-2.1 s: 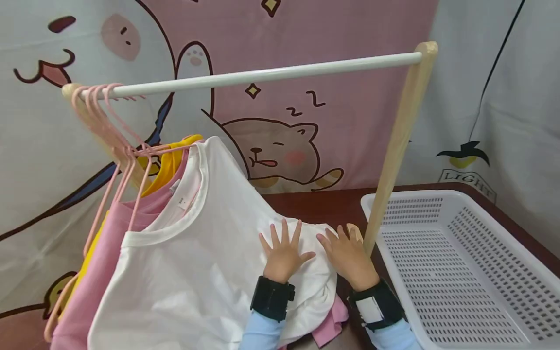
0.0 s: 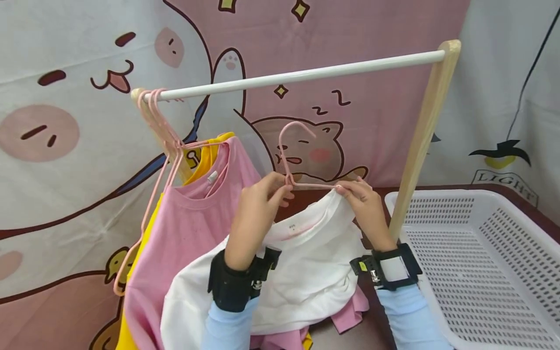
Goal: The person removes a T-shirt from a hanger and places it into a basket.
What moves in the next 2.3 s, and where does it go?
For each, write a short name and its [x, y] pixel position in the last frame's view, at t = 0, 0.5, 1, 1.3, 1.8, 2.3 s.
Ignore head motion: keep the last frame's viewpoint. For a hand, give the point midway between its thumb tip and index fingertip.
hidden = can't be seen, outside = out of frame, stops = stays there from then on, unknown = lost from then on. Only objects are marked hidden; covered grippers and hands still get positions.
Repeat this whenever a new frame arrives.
white T-shirt: [293, 272] [302, 259] [302, 273] [300, 273] [307, 272] [316, 261]
pink hanger: [291, 190] [276, 193] [301, 189] [310, 188] [340, 174] [390, 175]
left hand: [293, 187] [278, 197] [300, 193] [275, 224] [271, 261] [292, 248]
right hand: [337, 188] [364, 181] [322, 182] [328, 176] [351, 158] [372, 123]

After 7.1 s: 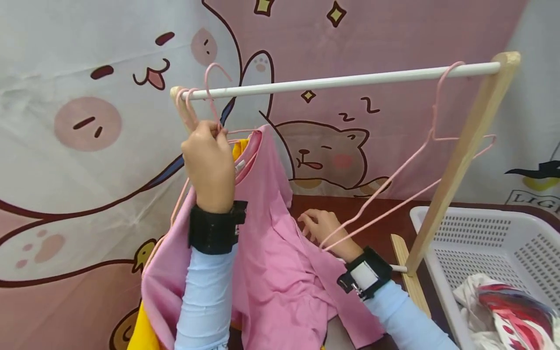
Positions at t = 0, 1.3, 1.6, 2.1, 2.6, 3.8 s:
pink T-shirt: [263, 258] [302, 283] [309, 283] [312, 279] [315, 279] hidden
pink hanger: [219, 141] [287, 202] [297, 198] [333, 194] [361, 195] [399, 170]
left hand: [220, 128] [283, 197] [287, 210] [296, 275] [298, 276] unknown
right hand: [298, 224] [323, 183] [312, 181] [342, 169] [339, 164] unknown

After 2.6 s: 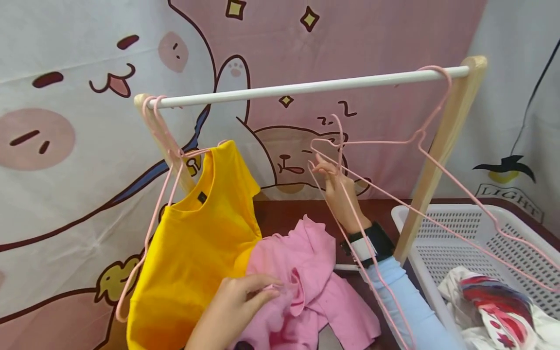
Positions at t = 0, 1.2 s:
pink hanger: [343, 199] [379, 172]

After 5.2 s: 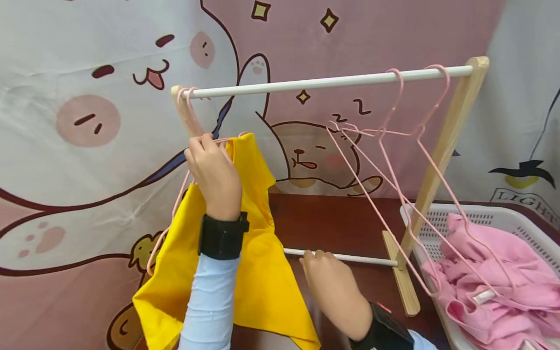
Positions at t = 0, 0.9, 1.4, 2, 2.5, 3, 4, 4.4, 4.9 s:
yellow T-shirt: [245, 258] [241, 242] [254, 260] [257, 255] [264, 250] [273, 272] [287, 268] [290, 263] [292, 271]
pink hanger: [208, 148] [205, 135] [238, 184] [229, 197] [235, 188] [272, 194] [317, 186] [335, 183] [350, 181]
left hand: [221, 142] [203, 121] [246, 180] [232, 196] [227, 188] [265, 191] [280, 274] [296, 288] [270, 285]
right hand: [307, 272] [292, 253] [294, 184] [316, 178] [324, 186] [282, 188] unknown

